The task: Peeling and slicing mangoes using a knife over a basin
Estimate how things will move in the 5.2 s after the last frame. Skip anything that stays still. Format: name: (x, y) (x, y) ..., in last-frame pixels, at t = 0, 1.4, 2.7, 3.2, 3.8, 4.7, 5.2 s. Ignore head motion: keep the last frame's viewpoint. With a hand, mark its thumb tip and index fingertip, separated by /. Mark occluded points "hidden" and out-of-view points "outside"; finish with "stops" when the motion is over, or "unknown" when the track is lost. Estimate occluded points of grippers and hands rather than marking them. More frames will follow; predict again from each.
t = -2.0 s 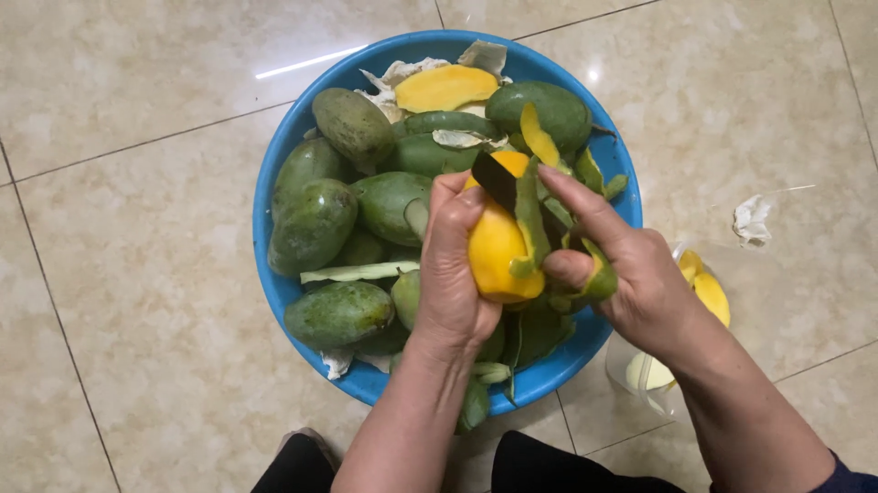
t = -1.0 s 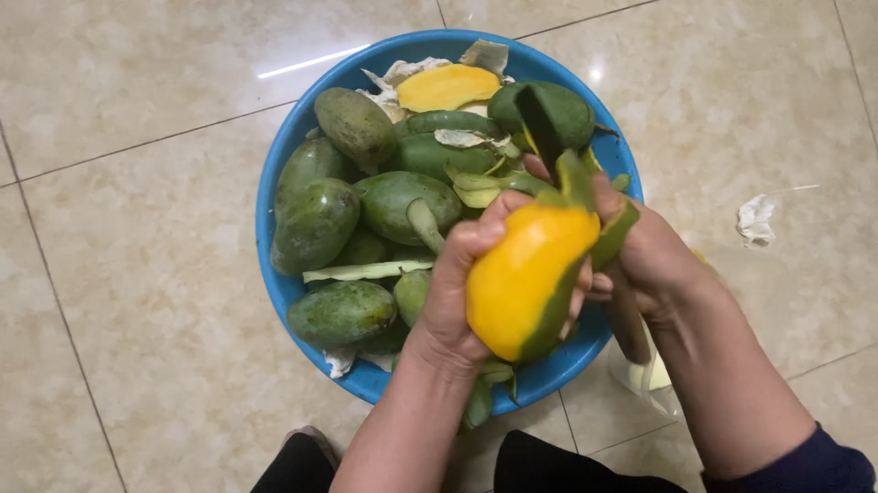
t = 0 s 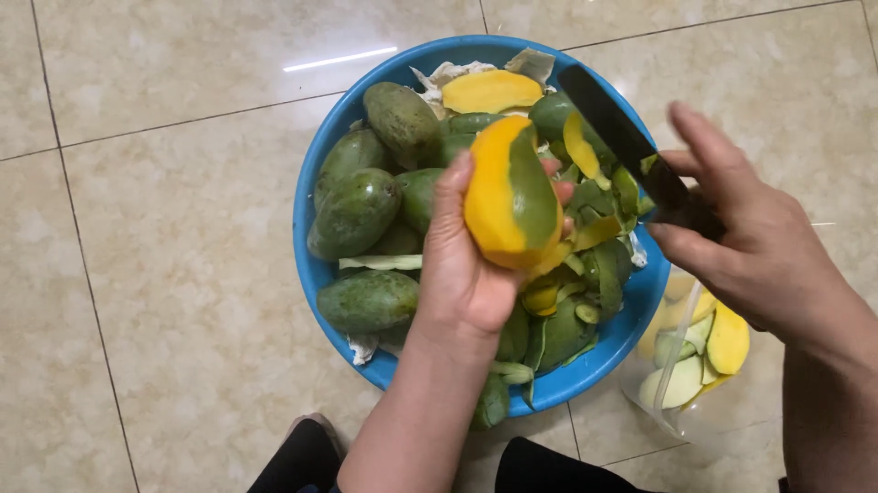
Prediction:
mango with yellow flesh: (512, 193) (574, 218) (554, 240) (549, 241) (551, 213) (558, 234) (563, 247)
dark-bladed knife: (639, 153) (591, 267) (624, 250) (682, 253) (632, 306) (639, 294) (634, 265)
left hand: (466, 160)/(514, 141) (554, 201)/(565, 156) (530, 206)/(543, 181) (521, 197)/(570, 186) (518, 177)/(560, 174) (537, 201)/(550, 184) (543, 209)/(564, 192)
right hand: (661, 240)/(676, 113) (599, 313)/(626, 225) (621, 296)/(636, 210) (687, 239)/(659, 187) (631, 349)/(662, 249) (645, 337)/(650, 242) (630, 314)/(658, 216)

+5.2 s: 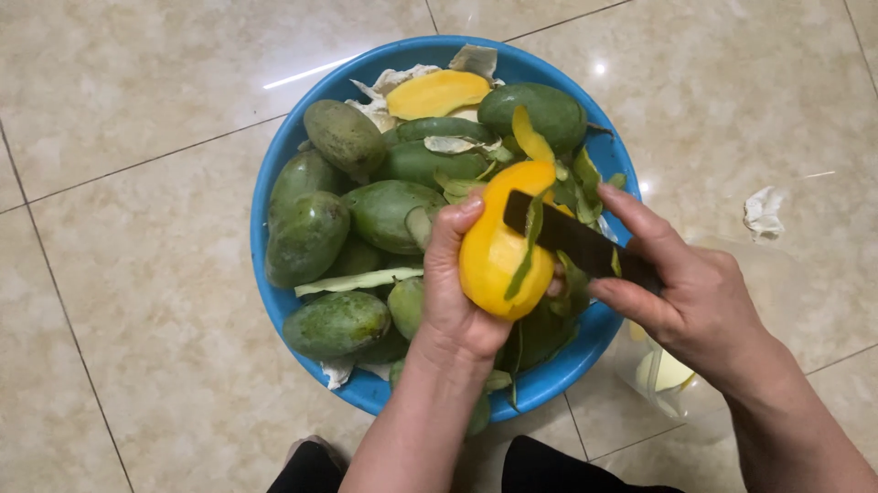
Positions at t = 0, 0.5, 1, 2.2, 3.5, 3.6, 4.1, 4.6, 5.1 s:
mango with yellow flesh: (508, 241) (526, 273) (503, 299) (532, 302) (510, 210) (535, 218) (645, 262) (696, 306) (671, 299)
dark-bladed knife: (590, 246) (598, 200) (658, 302) (642, 257) (624, 254) (640, 263) (713, 375) (724, 397) (759, 407)
left hand: (478, 207)/(502, 185) (494, 227)/(572, 217) (472, 247)/(535, 226) (510, 258)/(575, 189) (457, 183)/(505, 165) (493, 191)/(526, 169) (621, 216)/(644, 202) (689, 273)/(699, 246) (654, 264)/(685, 264)
right hand: (593, 296)/(606, 193) (601, 243)/(615, 152) (665, 354)/(657, 222) (618, 279)/(669, 171) (637, 250)/(599, 201) (658, 272)/(640, 185) (732, 407)/(700, 296) (734, 439)/(751, 325) (804, 429)/(736, 308)

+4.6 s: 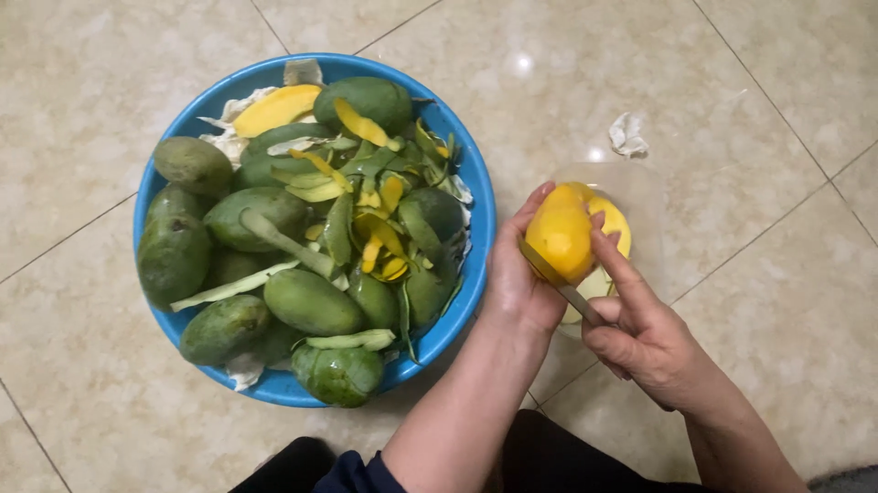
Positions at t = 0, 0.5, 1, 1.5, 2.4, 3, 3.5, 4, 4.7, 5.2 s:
mango with yellow flesh: (561, 236) (556, 239) (559, 241) (549, 243) (540, 253) (541, 260) (548, 256) (553, 270) (575, 266) (574, 272)
dark-bladed knife: (580, 304) (602, 302) (598, 294) (587, 292) (558, 287) (545, 277) (540, 266) (539, 266) (558, 229) (559, 243)
left hand: (538, 209)/(549, 183) (528, 212)/(560, 204) (527, 220)/(562, 213) (530, 203)/(554, 211) (529, 197)/(538, 212) (523, 210)/(529, 206) (518, 205)/(544, 191) (526, 220)/(561, 225) (549, 227)/(577, 203) (572, 261)/(584, 216)
right hand: (588, 337)/(590, 234) (614, 304)/(580, 225) (603, 299)/(584, 225) (593, 293)/(572, 224) (564, 309)/(566, 231) (555, 297)/(556, 216) (552, 313)/(574, 216) (564, 330)/(562, 237) (562, 307)/(589, 223) (575, 310)/(588, 216)

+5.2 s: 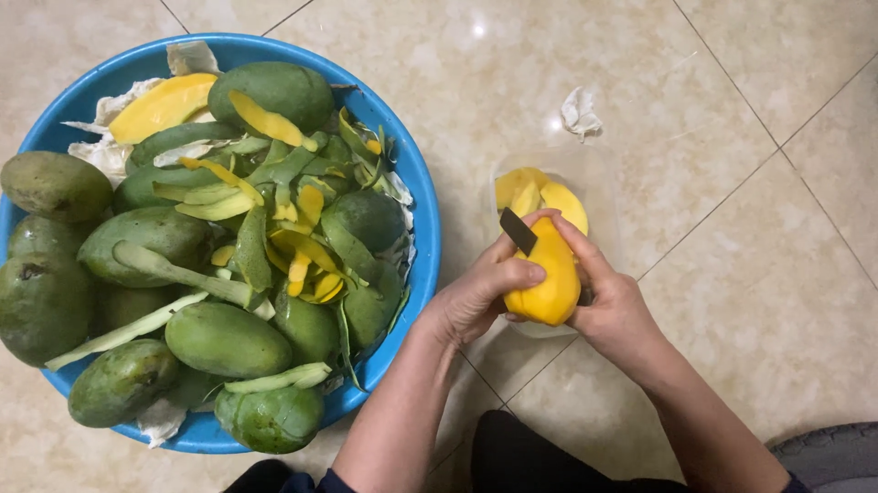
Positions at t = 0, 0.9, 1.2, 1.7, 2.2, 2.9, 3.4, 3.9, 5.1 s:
mango with yellow flesh: (545, 277) (563, 290) (566, 290) (556, 265) (543, 242) (547, 249) (557, 265) (556, 273) (567, 266)
dark-bladed knife: (527, 241) (553, 248) (564, 242) (634, 237) (607, 331) (580, 322) (560, 290) (570, 289) (581, 264)
left hand: (541, 268)/(552, 209) (554, 276)/(568, 265) (554, 274)/(565, 269) (547, 247)/(568, 217) (518, 225)/(542, 184) (525, 233)/(549, 199) (537, 235)/(560, 218) (539, 236)/(556, 223) (544, 277)/(565, 259)
right hand: (548, 314)/(556, 210) (576, 312)/(568, 236) (581, 287)/(578, 241) (646, 278)/(653, 201) (607, 361)/(620, 279) (585, 355)/(594, 285) (562, 323)/(591, 248) (572, 321)/(590, 246) (589, 303)/(598, 233)

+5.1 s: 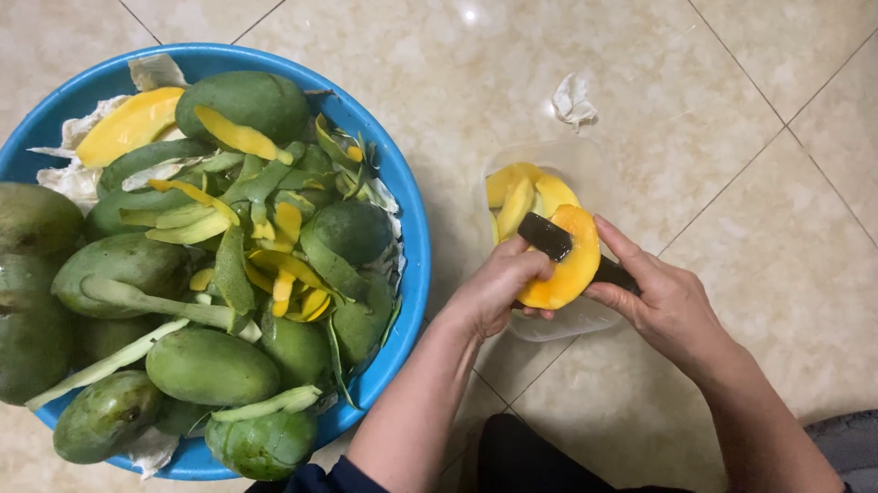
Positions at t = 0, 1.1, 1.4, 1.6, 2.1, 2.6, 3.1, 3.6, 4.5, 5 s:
mango with yellow flesh: (564, 260) (553, 289) (562, 293) (564, 290) (567, 263) (528, 256) (531, 255) (552, 277) (549, 293) (553, 290)
dark-bladed knife: (579, 257) (620, 244) (643, 254) (641, 241) (612, 280) (572, 338) (574, 333) (561, 314) (536, 283) (529, 264)
thin mango slice: hidden (565, 250) (574, 249) (586, 236) (571, 231) (554, 226) stops
left hand: (540, 274)/(562, 252) (549, 277)/(561, 267) (566, 273)/(568, 272) (564, 273)/(559, 257) (551, 253)/(541, 205) (515, 203)/(531, 204) (514, 205)/(540, 214) (539, 230)/(556, 231) (536, 233)/(540, 246) (482, 233)/(546, 225)
right hand: (588, 299)/(595, 224) (621, 272)/(631, 228) (606, 280)/(639, 206) (611, 257)/(634, 205) (581, 305)/(596, 244) (582, 368)/(581, 283) (584, 364)/(582, 289) (568, 344)/(570, 265) (553, 339)/(552, 244) (554, 331)/(565, 235)

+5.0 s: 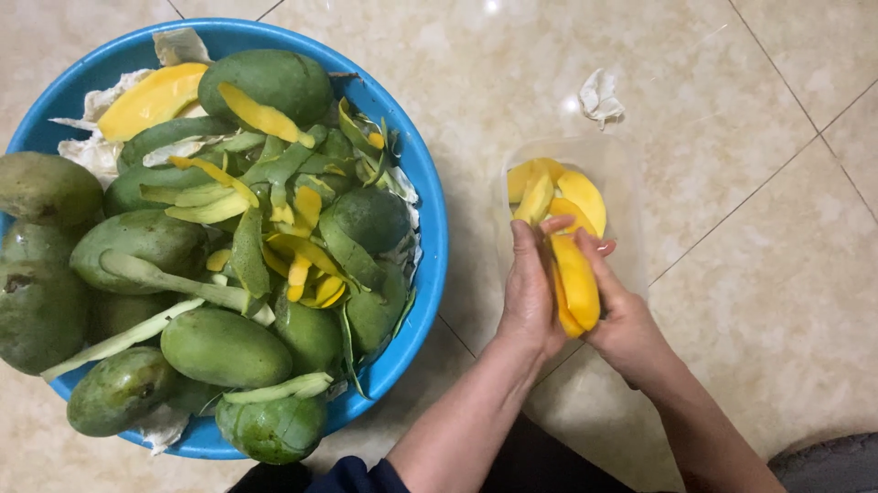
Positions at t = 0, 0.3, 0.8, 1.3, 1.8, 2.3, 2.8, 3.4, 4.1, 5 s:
mango with yellow flesh: (573, 283) (584, 289) (581, 288) (587, 284) (586, 286) (577, 282) (579, 281) (533, 245) (527, 244) (541, 257)
dark-bladed knife: (547, 256) (558, 243) (557, 230) (575, 232) (574, 237) (584, 248) (588, 237) (635, 279) (575, 338) (581, 323)
left hand: (504, 222)/(569, 217) (602, 276)/(588, 234) (606, 284)/(595, 247) (566, 240)/(586, 258) (586, 268)/(586, 245) (576, 255)/(578, 243) (573, 267)/(577, 244) (517, 213)/(542, 178) (502, 204)/(525, 190) (527, 217)/(548, 200)
right hand: (569, 326)/(587, 228) (571, 326)/(586, 217) (568, 309)/(578, 223) (586, 303)/(604, 233) (585, 305)/(601, 237) (580, 301)/(599, 237) (584, 297)/(598, 241) (650, 325)/(661, 243) (581, 372)/(590, 292) (586, 356)/(589, 286)

